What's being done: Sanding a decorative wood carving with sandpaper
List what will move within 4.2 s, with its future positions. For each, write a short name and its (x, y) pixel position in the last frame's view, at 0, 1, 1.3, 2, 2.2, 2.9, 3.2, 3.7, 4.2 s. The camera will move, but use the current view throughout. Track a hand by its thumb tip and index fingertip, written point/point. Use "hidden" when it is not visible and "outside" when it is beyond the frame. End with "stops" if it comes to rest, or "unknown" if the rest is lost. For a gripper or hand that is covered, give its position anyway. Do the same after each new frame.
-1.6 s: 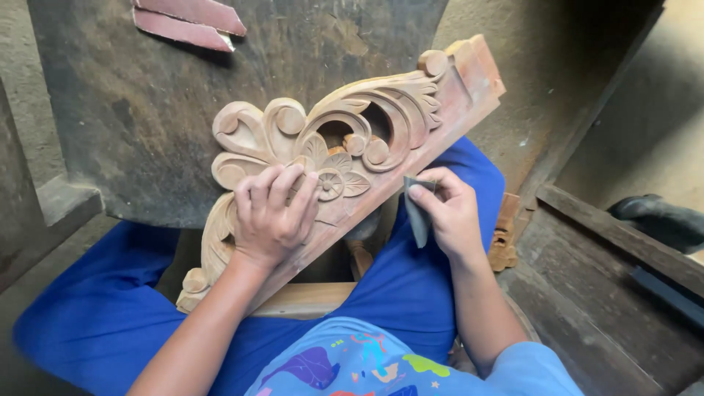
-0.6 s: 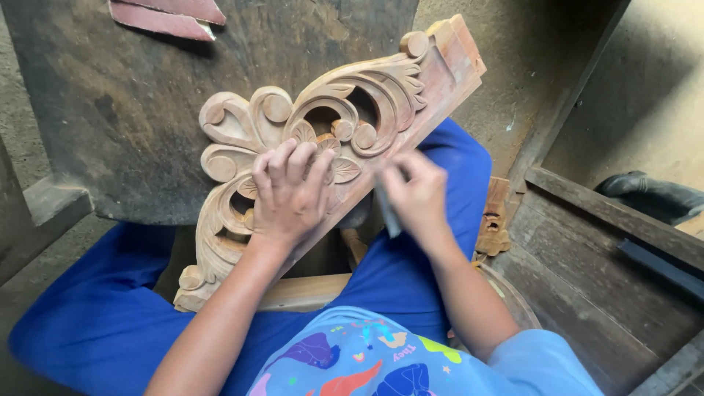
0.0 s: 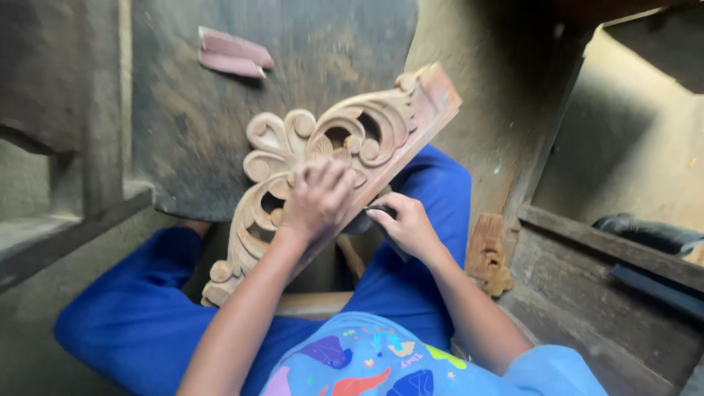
carved wooden floral panel: (324, 171) (312, 177) (314, 184) (314, 184) (314, 184) (319, 184) stops
gray sandpaper with yellow backing: (385, 222) (278, 116) stops
folded reddish-pink sandpaper: (234, 54) (223, 76) (275, 139) (350, 245) (362, 243) (362, 213) (361, 216) (360, 213) (367, 208)
left hand: (350, 188)/(354, 172) (329, 230)/(330, 227) (245, 200)/(242, 184) (342, 249)/(336, 230) (353, 248)/(344, 229) (289, 185)/(291, 176) (294, 183)/(295, 175) stops
right hand: (371, 211)/(370, 206) (240, 91)/(234, 84) (284, 128)/(276, 132) (359, 238)/(377, 226) (360, 239)/(370, 230) (357, 204)/(370, 212) (348, 209)/(364, 218) (347, 210)/(364, 213) (356, 197)/(372, 200)

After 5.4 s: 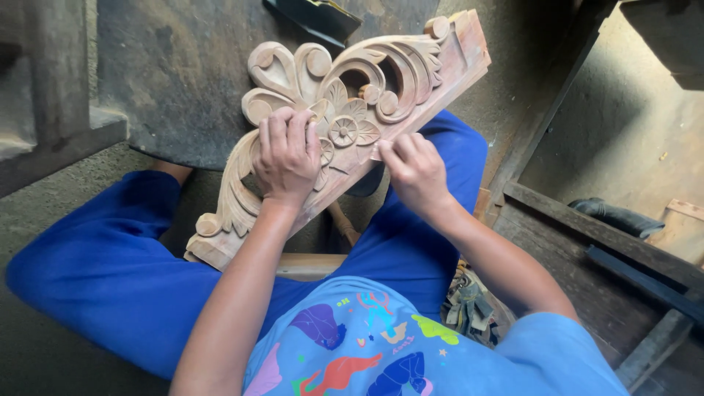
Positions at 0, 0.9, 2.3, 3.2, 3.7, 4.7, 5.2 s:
carved wooden floral panel: (330, 129) (327, 127) (323, 133) stops
folded reddish-pink sandpaper: (378, 153) (348, 152) (342, 187) (334, 200) (366, 174) (382, 109) outside
left hand: (310, 124)/(307, 115) (314, 177)/(314, 154) (275, 175)/(297, 156) (282, 175)/(299, 160) (295, 208)/(297, 191) (286, 202)/(277, 181) (291, 215)/(280, 179)
right hand: (387, 149)/(383, 147) (337, 153)/(350, 159) (345, 160)/(356, 172) (331, 176)/(341, 186) (350, 171)/(351, 175) (371, 110)/(373, 116) outside/(376, 15)

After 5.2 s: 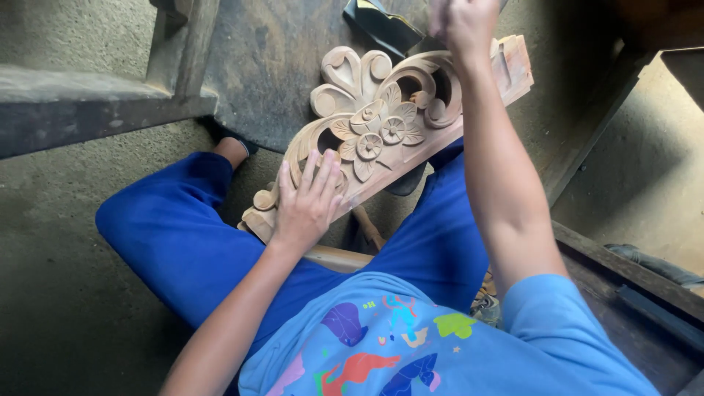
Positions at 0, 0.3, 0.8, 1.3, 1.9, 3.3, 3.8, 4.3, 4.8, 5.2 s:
carved wooden floral panel: (380, 124) (368, 132) (375, 131) (397, 126) (380, 123) (379, 124) (375, 125) (374, 123) (376, 122) (375, 128)
gray sandpaper with yellow backing: (385, 25) (399, 62) (421, 117) (345, 198) (335, 191) (326, 176) (323, 228) (308, 212) (324, 201) (319, 218)
folded reddish-pink sandpaper: (438, 17) (439, 20) (440, 27) (441, 33) stops
left hand: (342, 196)/(339, 162) (418, 295)/(444, 282) (288, 216)/(265, 184) (270, 192)/(275, 198) (261, 184)/(270, 192) (263, 189)/(268, 201) stops

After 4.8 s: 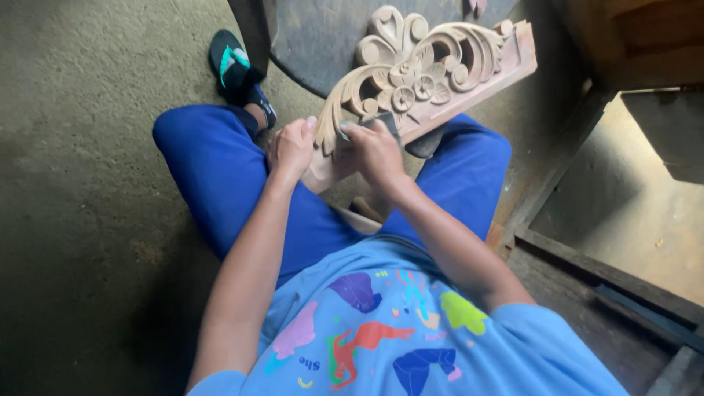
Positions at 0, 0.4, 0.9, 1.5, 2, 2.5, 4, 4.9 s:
gray sandpaper with yellow backing: (372, 128) (368, 139) (364, 154) (365, 115) (358, 136) (341, 118) (431, 144) (438, 120)
left hand: (311, 121)/(311, 136) (310, 119)/(310, 137) (296, 112)/(314, 129) (291, 108)/(312, 131) (282, 99)/(312, 127) (281, 102)/(317, 126) (349, 140)/(325, 107) (316, 169)/(303, 148)
right hand: (353, 138)/(344, 125) (357, 137)/(351, 129) (340, 166)/(327, 150) (330, 143)/(323, 129) (327, 147)/(315, 135) (318, 136)/(306, 119) (429, 136)/(433, 124) (440, 118)/(442, 104)

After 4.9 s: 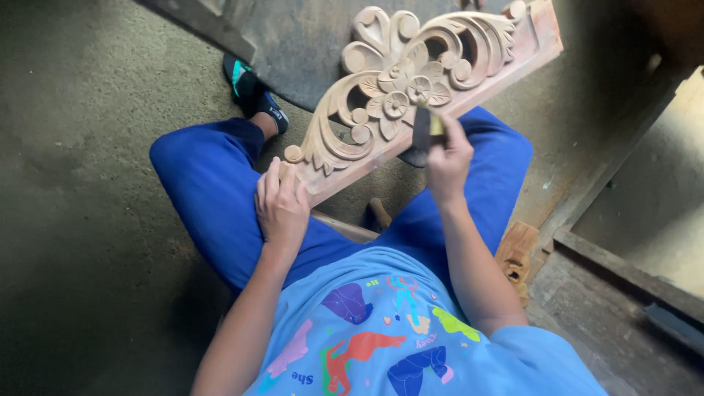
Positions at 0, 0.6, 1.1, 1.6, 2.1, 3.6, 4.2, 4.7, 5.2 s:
carved wooden floral panel: (404, 87) (389, 89) (379, 91) (383, 94) (400, 90) (369, 100) (384, 105) (378, 100) (380, 95)
gray sandpaper with yellow backing: (427, 130) (298, 155) (287, 150) (290, 134) (368, 173) (323, 183) (304, 200) (302, 177) (308, 181)
left hand: (303, 183)/(288, 164) (295, 184)/(279, 160) (274, 178)/(273, 169) (287, 181)/(276, 174) (300, 171)/(288, 159) (316, 189)/(294, 181) (298, 185)/(288, 189) (300, 176)/(296, 175) (313, 176)/(309, 175)
right hand: (430, 127)/(430, 112) (304, 165)/(308, 152) (294, 160)/(297, 147) (294, 140)/(295, 125) (380, 173)/(363, 165) (335, 194)/(331, 183) (327, 107)/(334, 53) (325, 102)/(335, 56) (325, 100)/(336, 53)

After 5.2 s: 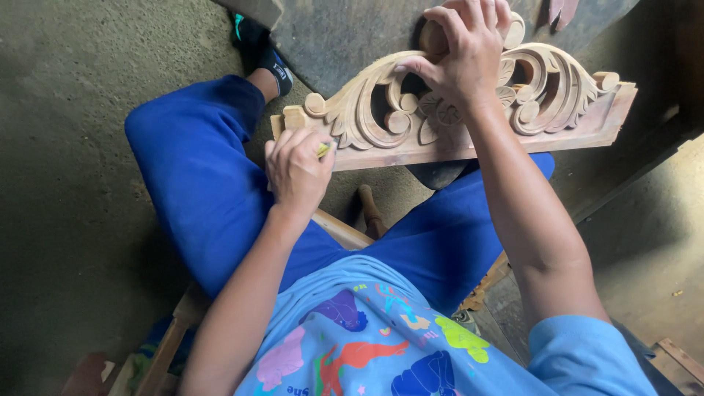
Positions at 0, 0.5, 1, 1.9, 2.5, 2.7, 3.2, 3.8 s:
gray sandpaper with yellow backing: (323, 150) (324, 151) (328, 143) (306, 160) (310, 159) (337, 143) (347, 148) (329, 141)
left hand: (331, 146)/(329, 144) (332, 149)/(331, 149) (333, 146)/(332, 148) (315, 148)/(312, 154) (317, 146)/(315, 150) (336, 139)/(334, 142) (348, 146)/(347, 150) (333, 143)/(330, 138)
right hand: (395, 69)/(430, 16) (394, 66)/(430, 18) (390, 69)/(431, 33) (393, 58)/(442, 28) (394, 58)/(440, 20) (394, 58)/(441, 27) (392, 59)/(442, 33) (395, 65)/(436, 25)

